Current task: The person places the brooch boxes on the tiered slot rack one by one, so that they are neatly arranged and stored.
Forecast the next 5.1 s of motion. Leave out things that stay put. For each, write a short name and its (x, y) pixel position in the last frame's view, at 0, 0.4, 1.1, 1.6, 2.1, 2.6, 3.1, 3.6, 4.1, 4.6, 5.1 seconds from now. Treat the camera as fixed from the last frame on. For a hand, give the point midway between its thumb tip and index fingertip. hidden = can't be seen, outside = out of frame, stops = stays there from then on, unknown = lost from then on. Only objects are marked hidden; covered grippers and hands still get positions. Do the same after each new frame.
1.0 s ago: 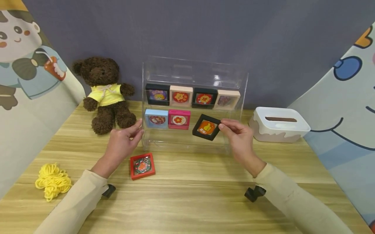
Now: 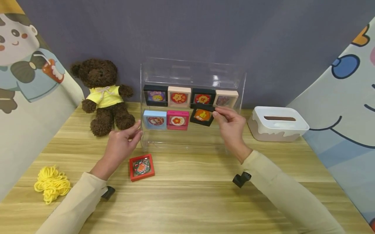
black brooch box with orange badge: (203, 115) (200, 116) (199, 121) stops
red brooch box: (141, 167) (141, 167) (141, 167) (141, 167) (141, 167) (141, 167) (141, 167) (141, 167) (142, 167) (145, 171) (157, 176)
right hand: (217, 110) (213, 111) (210, 116) (210, 117) (213, 115) (193, 128) (164, 156) (150, 166) (149, 163) (151, 168) (161, 175)

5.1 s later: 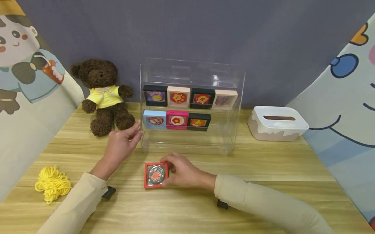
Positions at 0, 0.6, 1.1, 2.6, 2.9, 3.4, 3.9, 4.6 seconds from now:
red brooch box: (156, 175) (171, 181) (180, 179) (219, 145) (223, 139) (229, 128) (233, 114) (228, 112)
right hand: (161, 174) (178, 175) (188, 172) (233, 141) (238, 135) (245, 123) (250, 109) (244, 108)

